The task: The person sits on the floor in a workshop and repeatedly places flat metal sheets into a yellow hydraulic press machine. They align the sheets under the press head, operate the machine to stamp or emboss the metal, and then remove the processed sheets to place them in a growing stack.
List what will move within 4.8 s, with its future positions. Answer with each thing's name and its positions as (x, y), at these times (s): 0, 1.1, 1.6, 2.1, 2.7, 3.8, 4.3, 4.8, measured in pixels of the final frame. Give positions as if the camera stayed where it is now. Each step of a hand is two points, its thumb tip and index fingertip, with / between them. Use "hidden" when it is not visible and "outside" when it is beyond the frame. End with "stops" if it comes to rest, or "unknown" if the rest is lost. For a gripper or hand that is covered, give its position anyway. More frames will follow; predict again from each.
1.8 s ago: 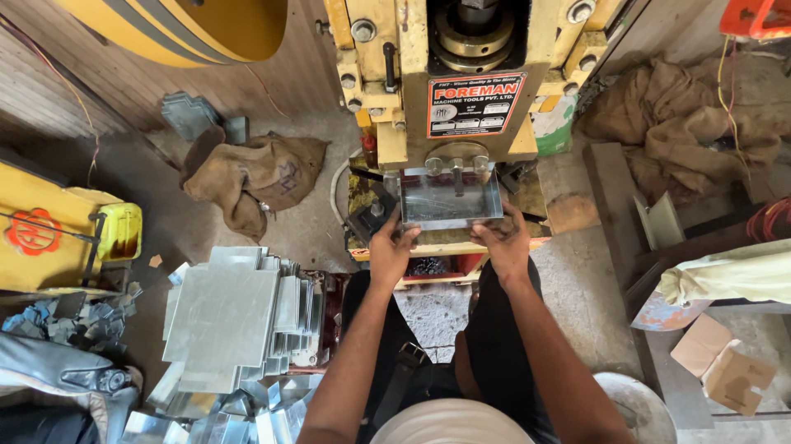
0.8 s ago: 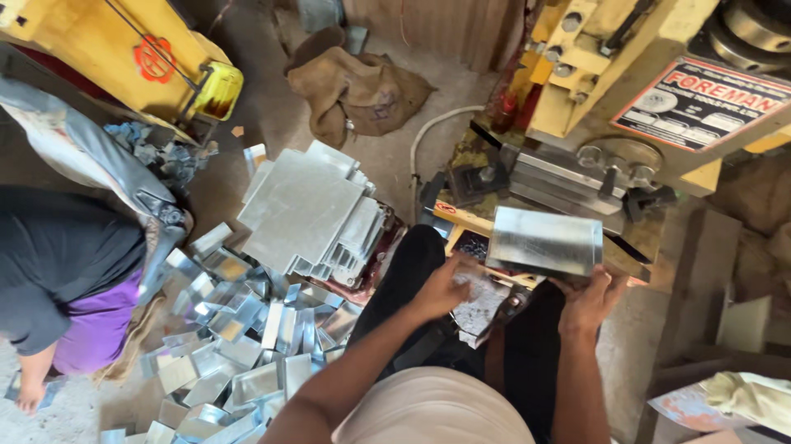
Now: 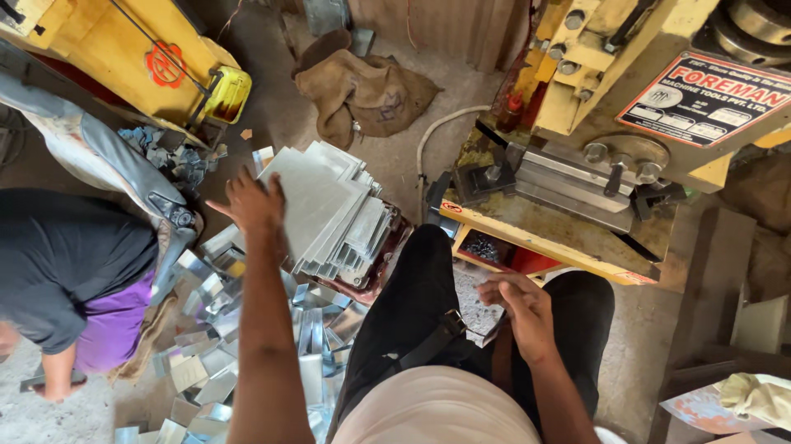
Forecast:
notched silver metal sheet: (303, 202) (548, 246) (561, 229) (567, 234) (612, 236) (561, 229) (587, 207) (612, 227)
left hand: (277, 178)/(243, 171) (501, 234)/(498, 215) (500, 228)/(506, 221) (484, 201)/(508, 227) (515, 240)/(547, 240) (500, 236)/(503, 231) (483, 217)/(504, 230) (531, 234)/(547, 237)
right hand: (504, 285)/(491, 281) (564, 298)/(572, 279) (610, 267)/(611, 256) (649, 265)/(623, 257) (616, 282)/(599, 274) (612, 280)/(610, 261) (656, 268)/(625, 255) (626, 264)/(621, 243)

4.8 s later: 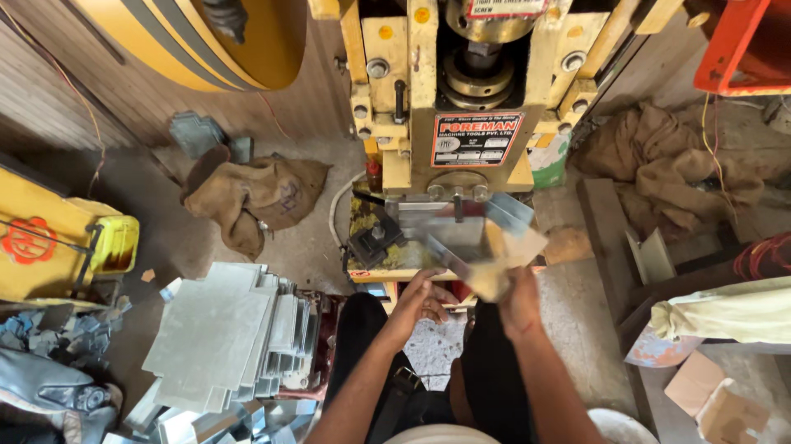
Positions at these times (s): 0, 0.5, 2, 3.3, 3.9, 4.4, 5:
notched silver metal sheet: (482, 244) (448, 249) (453, 240) (449, 276) outside hidden hidden
notched silver metal sheet: (208, 335) (208, 335) (208, 335) (208, 335) (208, 335) (199, 350) (416, 296)
left hand: (421, 280)/(440, 273) (414, 272)/(419, 266) (431, 278)/(408, 250) (421, 322)/(403, 288) (324, 313)/(322, 309) (174, 321)/(140, 329) (365, 274)/(371, 282)
right hand: (508, 268)/(498, 252) (455, 281)/(447, 284) (465, 278)/(501, 244) (502, 269)/(500, 262) (371, 371)/(358, 367) (442, 329)/(430, 325) (452, 360)/(457, 313)

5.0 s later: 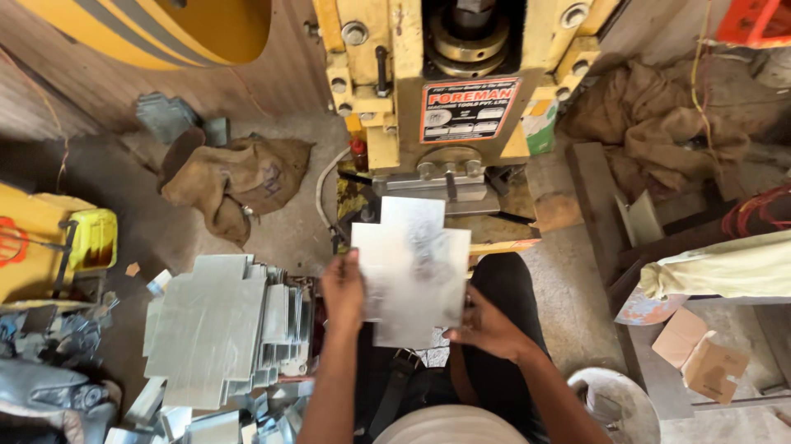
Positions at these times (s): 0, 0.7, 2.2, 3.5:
notched silver metal sheet: (410, 271) (447, 236) (445, 234) (446, 216)
left hand: (357, 253)/(362, 261) (401, 267)/(404, 265) (404, 257)/(407, 259) (386, 246)/(417, 249)
right hand: (450, 333)/(452, 286) (492, 255)/(499, 228) (512, 258)/(520, 240) (494, 214)/(487, 211)

